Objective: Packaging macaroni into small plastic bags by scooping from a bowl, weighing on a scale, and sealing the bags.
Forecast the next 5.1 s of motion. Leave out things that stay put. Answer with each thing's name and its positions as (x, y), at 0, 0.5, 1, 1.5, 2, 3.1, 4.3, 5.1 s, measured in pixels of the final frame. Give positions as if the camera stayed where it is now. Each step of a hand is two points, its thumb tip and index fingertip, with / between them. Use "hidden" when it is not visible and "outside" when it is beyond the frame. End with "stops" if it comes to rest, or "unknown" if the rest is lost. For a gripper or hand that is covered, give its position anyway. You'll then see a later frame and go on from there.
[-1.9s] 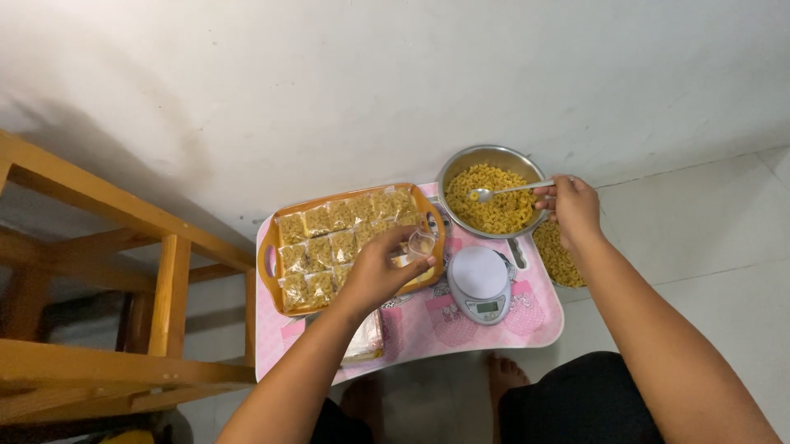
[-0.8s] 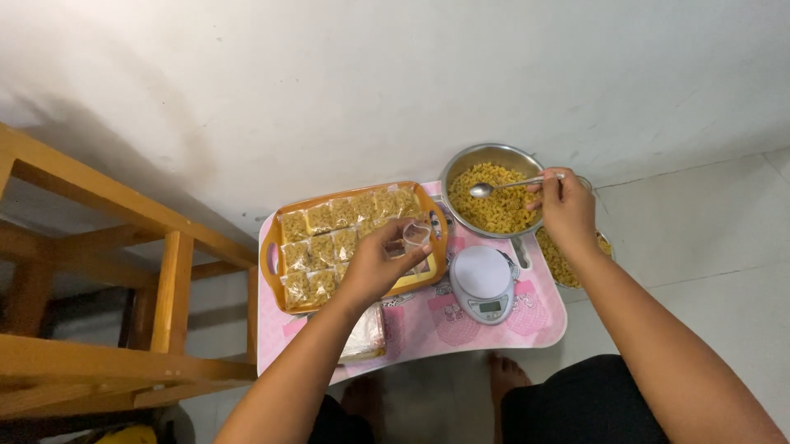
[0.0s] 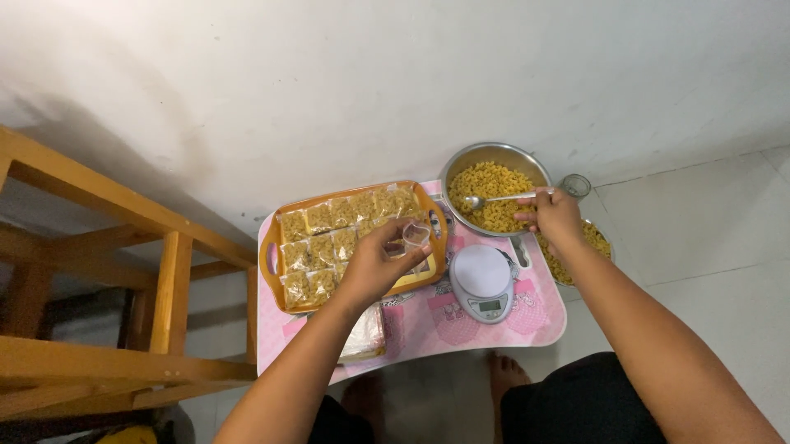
long metal spoon: (505, 199) (503, 193) (477, 201) (506, 181) (507, 196) (486, 191) (542, 180) (540, 182)
right hand: (543, 192)/(536, 193) (551, 186)/(541, 184) (523, 182)/(506, 186) (543, 173)/(530, 175) (531, 191)/(522, 192) (539, 175)/(523, 175) (573, 175)/(566, 179) (555, 182)/(557, 182)

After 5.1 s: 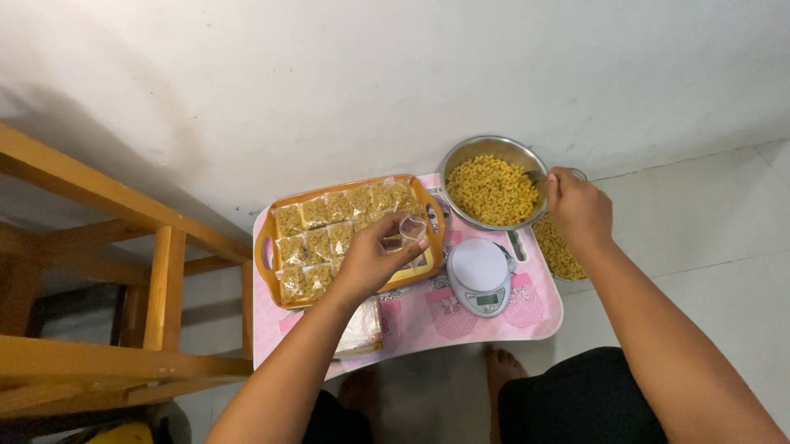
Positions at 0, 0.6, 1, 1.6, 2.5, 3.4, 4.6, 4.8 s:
long metal spoon: (539, 176) (517, 179) (518, 187) (513, 189) (477, 195) (518, 187) (505, 179) (485, 186)
right hand: (554, 177)/(556, 177) (541, 177)/(534, 176) (549, 183)/(537, 185) (557, 189)/(546, 186) (522, 177)/(507, 180) (542, 183)/(531, 185) (556, 174)/(543, 172) (536, 172)/(522, 173)

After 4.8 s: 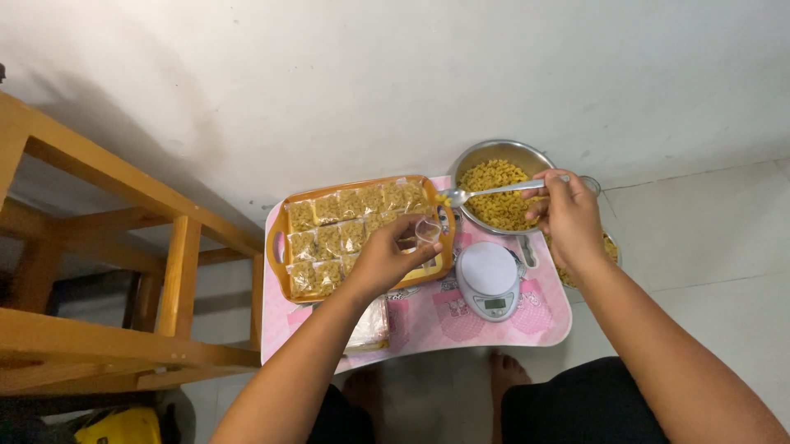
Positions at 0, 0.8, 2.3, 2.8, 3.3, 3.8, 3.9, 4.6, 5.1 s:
long metal spoon: (500, 189) (535, 183) (491, 197) (524, 172) (522, 193) (523, 194) (522, 190) (491, 198) (521, 177)
right hand: (554, 176)/(539, 177) (574, 180)/(559, 180) (541, 182)/(522, 183) (568, 172)/(553, 170) (545, 194)/(533, 194) (564, 193)/(552, 191) (566, 189)/(554, 187) (540, 185)/(523, 186) (563, 174)/(549, 175)

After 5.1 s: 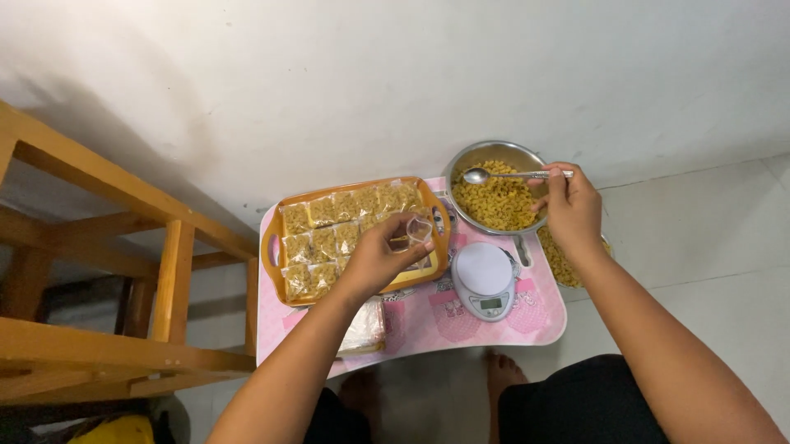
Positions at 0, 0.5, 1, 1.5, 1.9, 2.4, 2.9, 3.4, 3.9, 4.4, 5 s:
long metal spoon: (516, 175) (518, 191) (514, 194) (516, 185) (483, 196) (504, 178) (515, 192) (513, 193) (511, 192) (514, 187) (479, 208)
right hand: (557, 172)/(543, 173) (544, 191)/(531, 188) (553, 192)/(542, 191) (565, 183)/(551, 180) (532, 182)/(516, 183) (551, 172)/(534, 173) (548, 194)/(535, 191) (552, 194)/(542, 191) (549, 195)/(538, 190) (558, 186)/(546, 182) (519, 197)/(505, 199)

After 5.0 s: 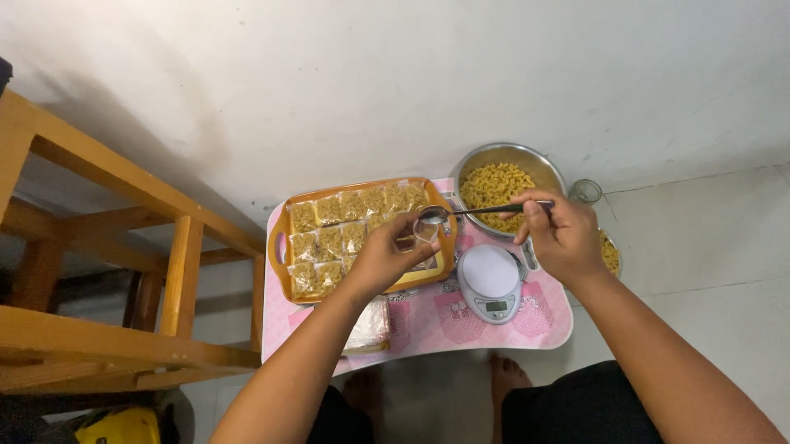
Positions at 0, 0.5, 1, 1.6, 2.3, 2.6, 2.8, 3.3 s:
long metal spoon: (485, 210) (527, 192) (521, 197) (522, 198) (494, 195) (486, 204) (519, 177) (515, 196)
right hand: (526, 199)/(512, 202) (558, 193)/(548, 193) (556, 197)/(544, 195) (564, 198)/(552, 194) (543, 183)/(526, 183) (532, 197)/(514, 199) (565, 177)/(549, 174) (543, 200)/(529, 196)

